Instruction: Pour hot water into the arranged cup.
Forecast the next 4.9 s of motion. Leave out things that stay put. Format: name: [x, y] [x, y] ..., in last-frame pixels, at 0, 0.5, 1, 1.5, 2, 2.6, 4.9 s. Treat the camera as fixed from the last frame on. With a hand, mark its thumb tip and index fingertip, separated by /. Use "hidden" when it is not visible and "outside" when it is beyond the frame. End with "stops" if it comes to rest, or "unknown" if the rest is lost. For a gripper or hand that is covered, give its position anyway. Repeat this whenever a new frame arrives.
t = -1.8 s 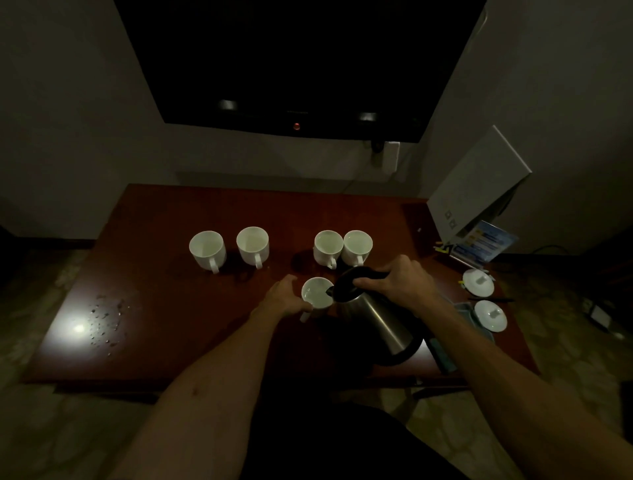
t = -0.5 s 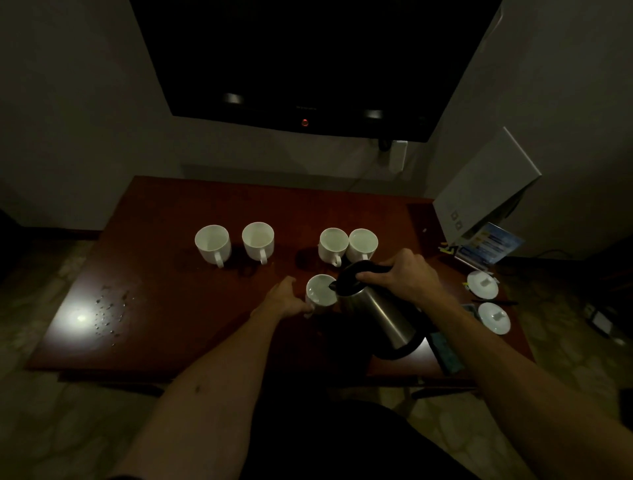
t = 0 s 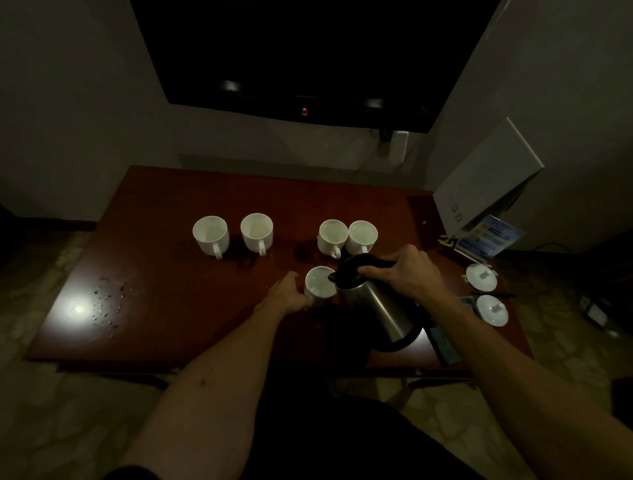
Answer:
steel kettle with black lid and handle: [379, 305] [374, 303] [384, 288] [381, 288] [381, 285] [379, 283] [376, 283]
white ceramic mug: [320, 285] [322, 285] [321, 286] [314, 277] [300, 249] [302, 237] [303, 238]
left hand: [314, 308]/[295, 275] [322, 303]/[301, 278] [330, 300]/[306, 284] [331, 285]/[299, 280] [318, 256]/[285, 253] [319, 242]/[286, 240] unknown
right hand: [361, 269]/[372, 266] [377, 281]/[389, 271] [390, 281]/[403, 267] [394, 288]/[404, 277] [394, 289]/[406, 276] [394, 286]/[408, 275] [385, 287]/[403, 275]

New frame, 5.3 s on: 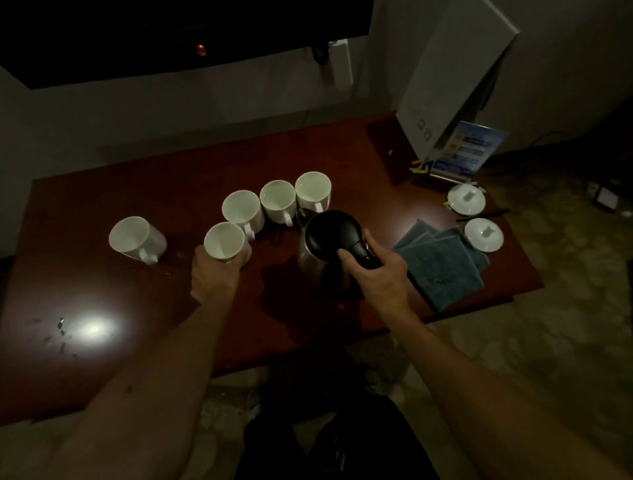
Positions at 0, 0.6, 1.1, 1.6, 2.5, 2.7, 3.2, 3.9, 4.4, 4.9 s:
steel kettle with black lid and handle: [331, 250] [337, 262] [353, 298] [353, 308] [354, 306] [354, 307] [352, 307] stops
white ceramic mug: [228, 244] [271, 269] [286, 287] [291, 291] [291, 291] [289, 292] [286, 292] stops
left hand: [255, 251]/[213, 248] [293, 287]/[257, 270] [299, 304]/[269, 280] [293, 309]/[276, 282] [280, 306]/[273, 281] [280, 307]/[269, 283] stops
right hand: [340, 248]/[365, 227] [346, 264]/[367, 237] [358, 285]/[366, 254] [331, 284]/[351, 280] [316, 281]/[339, 271] [316, 282]/[335, 269] [311, 279]/[330, 265] stops

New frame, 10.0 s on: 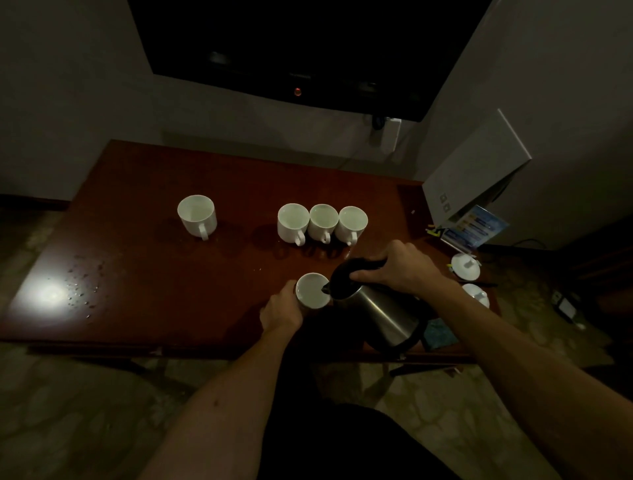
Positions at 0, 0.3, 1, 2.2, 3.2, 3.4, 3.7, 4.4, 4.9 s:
steel kettle with black lid and handle: [378, 306] [379, 305] [378, 306] [379, 306] [377, 305] [377, 306] [371, 302] [335, 274] [333, 273]
white ceramic mug: [313, 292] [313, 292] [312, 292] [313, 292] [313, 291] [313, 292] [312, 290] [268, 271] [255, 238]
left hand: [302, 302]/[297, 282] [305, 302]/[298, 282] [303, 302]/[297, 283] [304, 303]/[298, 284] [296, 301]/[295, 285] [297, 299]/[295, 284] [300, 304]/[294, 288] [282, 282]/[254, 276] [274, 246]/[246, 246]
right hand: [353, 274]/[366, 273] [351, 273]/[367, 275] [352, 273]/[366, 274] [352, 275]/[367, 275] [352, 275]/[367, 275] [350, 274]/[363, 273] [357, 275]/[371, 276] [344, 277]/[355, 253] [341, 284]/[361, 260]

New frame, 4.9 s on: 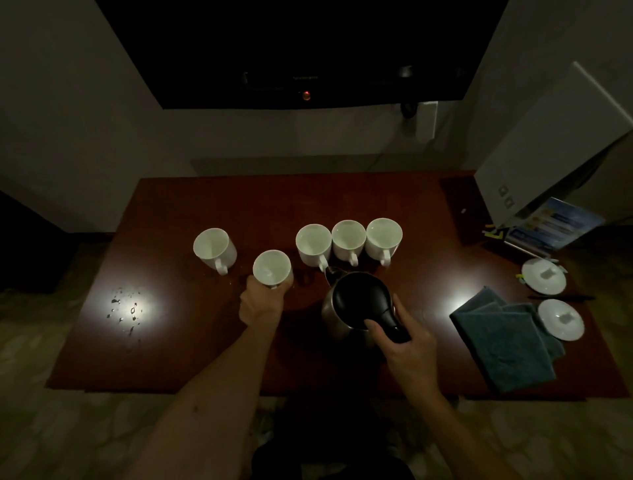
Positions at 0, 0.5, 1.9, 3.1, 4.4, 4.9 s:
steel kettle with black lid and handle: [357, 312] [356, 309] [353, 308] [370, 333] [389, 352] [395, 351]
white ceramic mug: [272, 270] [277, 249] stops
white ceramic mug: [215, 248] [215, 248] [213, 246] [293, 318] [326, 323] [326, 324]
left hand: [291, 280]/[262, 280] [294, 257]/[265, 261] [234, 252]/[195, 254] [311, 338]/[282, 306] [312, 331]/[311, 310] [325, 337]/[313, 310]
right hand: [367, 327]/[392, 293] [366, 328]/[390, 296] [366, 320]/[390, 292] [388, 339]/[400, 307] [363, 323]/[373, 306] [360, 318]/[373, 302]

